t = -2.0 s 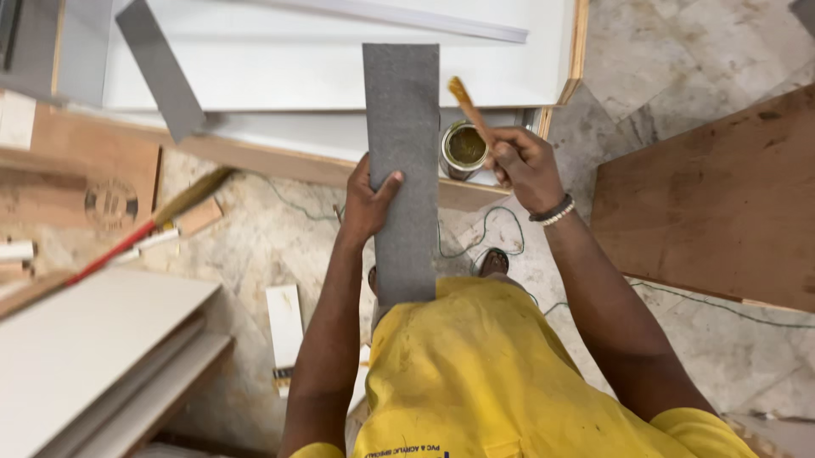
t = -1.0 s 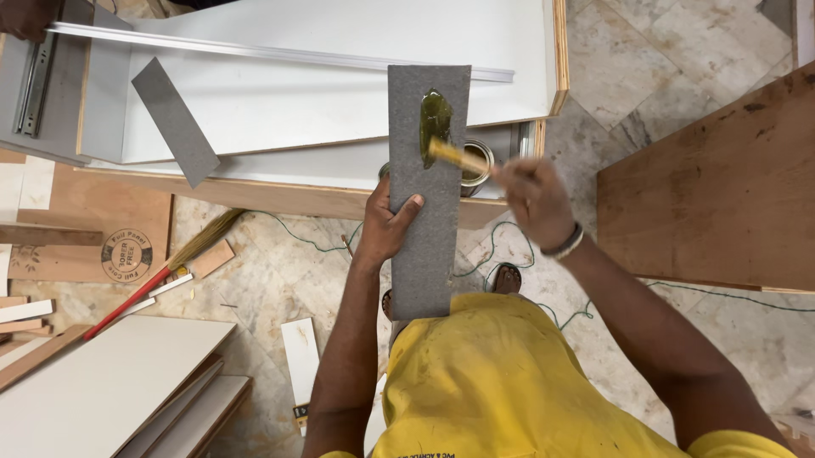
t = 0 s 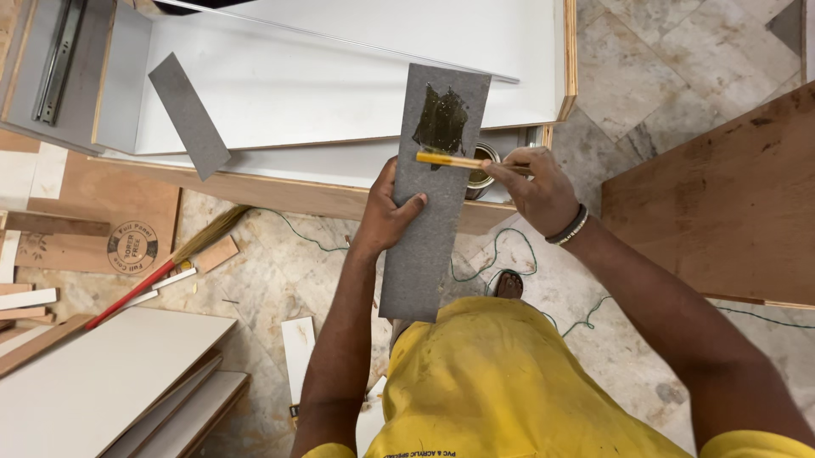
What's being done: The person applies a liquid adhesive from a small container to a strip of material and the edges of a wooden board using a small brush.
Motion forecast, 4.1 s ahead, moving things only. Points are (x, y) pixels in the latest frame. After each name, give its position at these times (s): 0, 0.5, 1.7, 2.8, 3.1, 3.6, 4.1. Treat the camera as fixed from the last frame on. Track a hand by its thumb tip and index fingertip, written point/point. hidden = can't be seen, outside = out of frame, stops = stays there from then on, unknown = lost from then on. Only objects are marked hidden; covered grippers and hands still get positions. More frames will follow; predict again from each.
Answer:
long grey laminate strip: (429, 193) (434, 199) (435, 210) (424, 208) (418, 212) stops
small orange-handled brush: (469, 163) (485, 99) (478, 129) (491, 152) (518, 144) (486, 152) (450, 189)
left hand: (423, 196)/(411, 159) (428, 205)/(425, 165) (430, 215)/(428, 176) (417, 210)/(408, 167) (413, 211)/(407, 173) (412, 218)/(405, 180) (411, 217)/(406, 182)
right hand: (502, 176)/(485, 165) (519, 111)/(504, 100) (502, 147)/(492, 134) (509, 179)/(506, 162) (534, 173)/(532, 152) (509, 178)/(503, 168) (474, 206)/(469, 196)

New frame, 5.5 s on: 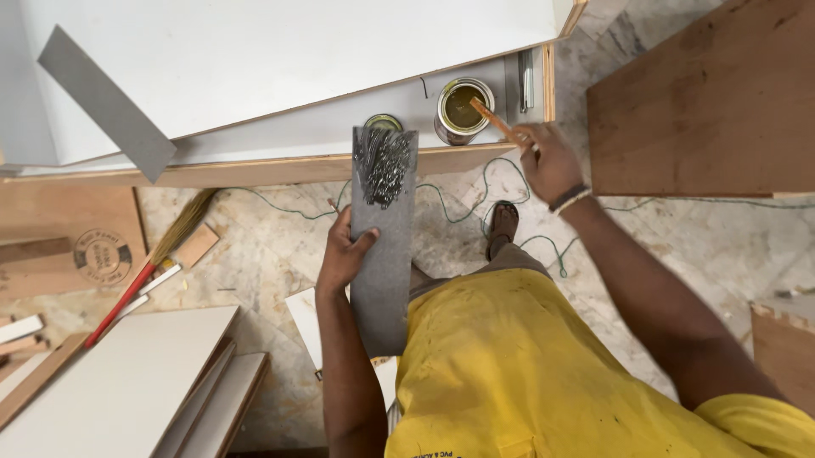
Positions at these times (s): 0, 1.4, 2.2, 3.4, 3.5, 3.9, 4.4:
long grey laminate strip: (383, 239) (392, 198) (383, 158) (377, 166) (380, 166) (382, 164) (386, 164)
small orange-handled brush: (502, 126) (501, 148) (456, 159) (480, 139) (472, 134) (448, 130) (446, 123)
left hand: (376, 231)/(372, 204) (387, 187)/(384, 160) (378, 150)/(383, 117) (378, 150)/(383, 120) (376, 152)/(380, 121) (381, 154)/(386, 119) (384, 154)/(390, 116)
right hand: (528, 145)/(518, 127) (514, 155)/(493, 162) (470, 181)/(473, 164) (481, 172)/(473, 162) (476, 169)/(476, 150) (470, 164)/(464, 137) (464, 154)/(457, 135)

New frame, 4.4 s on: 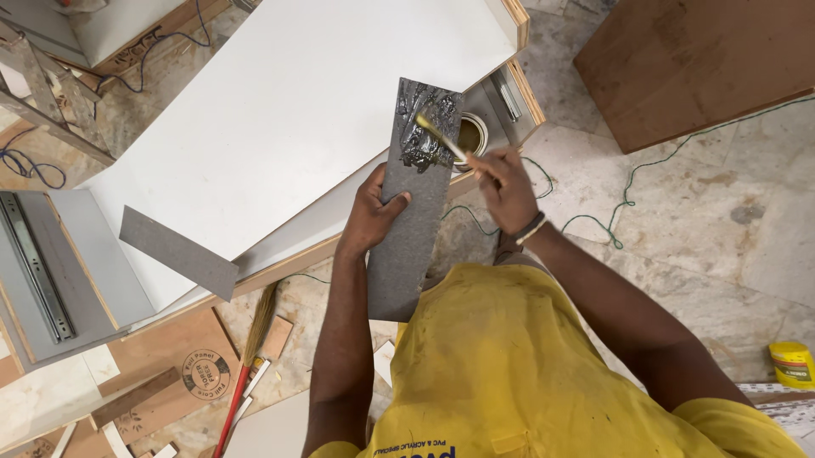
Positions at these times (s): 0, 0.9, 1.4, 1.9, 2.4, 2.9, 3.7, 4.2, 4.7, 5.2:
long grey laminate strip: (413, 202) (405, 201) (405, 209) (414, 214) (422, 216) (435, 219) (431, 220) (416, 214) stops
small orange-handled brush: (453, 149) (449, 152) (469, 151) (496, 123) (489, 127) (492, 129) (511, 101) (529, 130) (509, 145) (497, 134)
left hand: (408, 194)/(403, 161) (399, 195)/(394, 161) (400, 199)/(395, 167) (410, 204)/(410, 174) (417, 207)/(418, 174) (431, 211)/(431, 174) (428, 208)/(426, 175) (410, 203)/(407, 170) stops
right hand: (480, 170)/(467, 156) (477, 177)/(468, 164) (498, 170)/(491, 159) (520, 146)/(516, 133) (522, 142)/(514, 134) (525, 139)/(515, 133) (542, 128)/(536, 113) (546, 161)/(544, 143) (528, 167)/(527, 152) (523, 159)/(518, 142)

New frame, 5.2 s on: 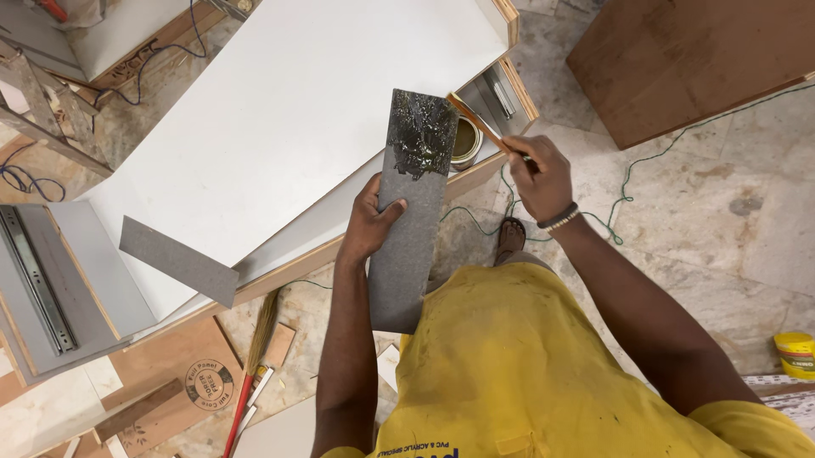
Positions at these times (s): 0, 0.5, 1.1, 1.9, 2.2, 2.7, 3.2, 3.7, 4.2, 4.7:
long grey laminate strip: (410, 212) (415, 207) (423, 194) (402, 189) (406, 201) (407, 193) (401, 182) (392, 192) (399, 190) (398, 191)
small orange-handled brush: (489, 132) (463, 142) (454, 128) (451, 184) (462, 170) (427, 148) (412, 153) (432, 180) (406, 157) (404, 151)
left hand: (405, 202)/(399, 171) (413, 195)/(408, 162) (423, 180)/(415, 145) (397, 179)/(394, 159) (404, 214)/(402, 197) (405, 204)/(401, 188) (396, 198)/(393, 182) (384, 209)/(383, 189) (392, 207)/(392, 192) (391, 206)/(392, 188)
right hand: (516, 156)/(510, 139) (486, 167)/(478, 148) (479, 154)/(471, 135) (475, 206)/(462, 193) (490, 194)/(478, 175) (458, 181)/(444, 159) (446, 179)/(432, 163) (464, 205)/(451, 190) (438, 183)/(423, 165) (436, 175)/(419, 159)

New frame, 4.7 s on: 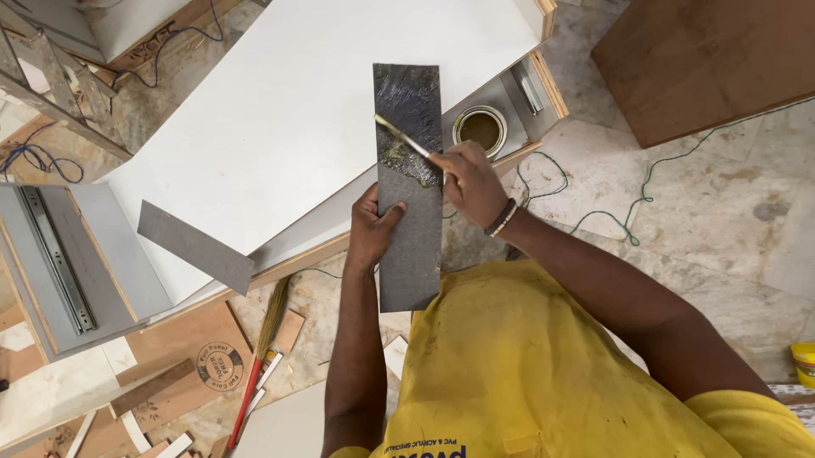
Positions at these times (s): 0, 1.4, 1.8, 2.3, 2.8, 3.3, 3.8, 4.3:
long grey laminate strip: (410, 188) (412, 165) (425, 174) (427, 183) (414, 161) (403, 188) (401, 179) (402, 166)
small orange-handled brush: (418, 148) (445, 117) (450, 133) (430, 160) (448, 174) (468, 178) (425, 158) (413, 183)
left hand: (402, 204)/(404, 185) (409, 210)/(406, 194) (422, 214)/(421, 199) (425, 217)/(423, 200) (412, 220)/(411, 202) (410, 244)/(401, 221) (411, 223)/(402, 200) (413, 218)/(406, 198)
right hand: (449, 173)/(433, 156) (483, 142)/(463, 123) (488, 155)/(466, 137) (473, 180)/(449, 164) (480, 197)/(463, 182) (506, 202)/(486, 184) (468, 174)/(441, 161) (457, 199)/(430, 184)

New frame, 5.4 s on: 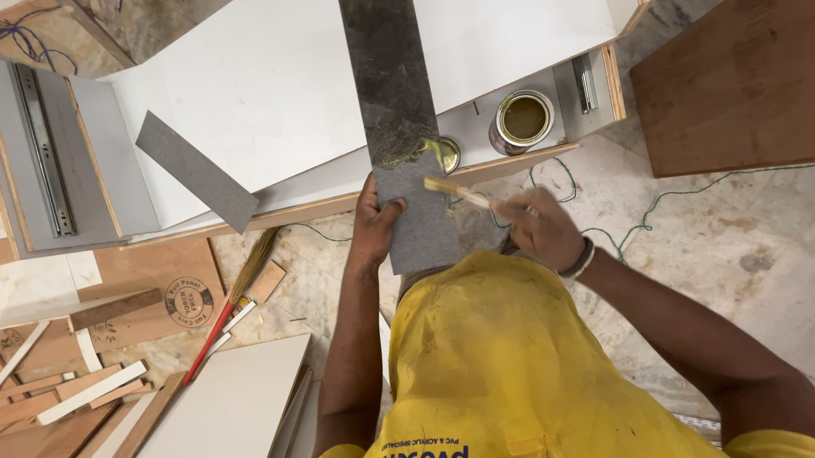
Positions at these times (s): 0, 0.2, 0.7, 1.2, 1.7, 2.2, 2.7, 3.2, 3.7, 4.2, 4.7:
long grey laminate strip: (402, 130) (418, 124) (422, 123) (408, 124) (418, 105) (447, 100) (426, 100) (405, 97) (407, 92) (395, 78) (413, 78)
small orange-handled brush: (476, 200) (470, 115) (427, 171) (472, 188) (459, 151) (436, 144) (466, 139) (489, 161) (441, 163) (468, 178) (464, 121)
left hand: (401, 199)/(398, 168) (416, 195)/(416, 177) (423, 196)/(424, 174) (402, 197)/(399, 170) (418, 192)/(414, 166) (447, 199)/(440, 164) (424, 190)/(414, 157) (405, 181)/(398, 157) (416, 181)/(407, 147) (383, 181)/(380, 145) (395, 186)/(385, 157)
right hand: (517, 218)/(494, 203) (506, 148)/(488, 127) (466, 196)/(445, 175) (502, 216)/(483, 200) (492, 186)/(475, 159) (477, 179)/(457, 155) (506, 170)/(487, 152) (532, 189)/(510, 170) (481, 191)/(459, 169) (500, 201)/(482, 189) (501, 151)/(483, 129)

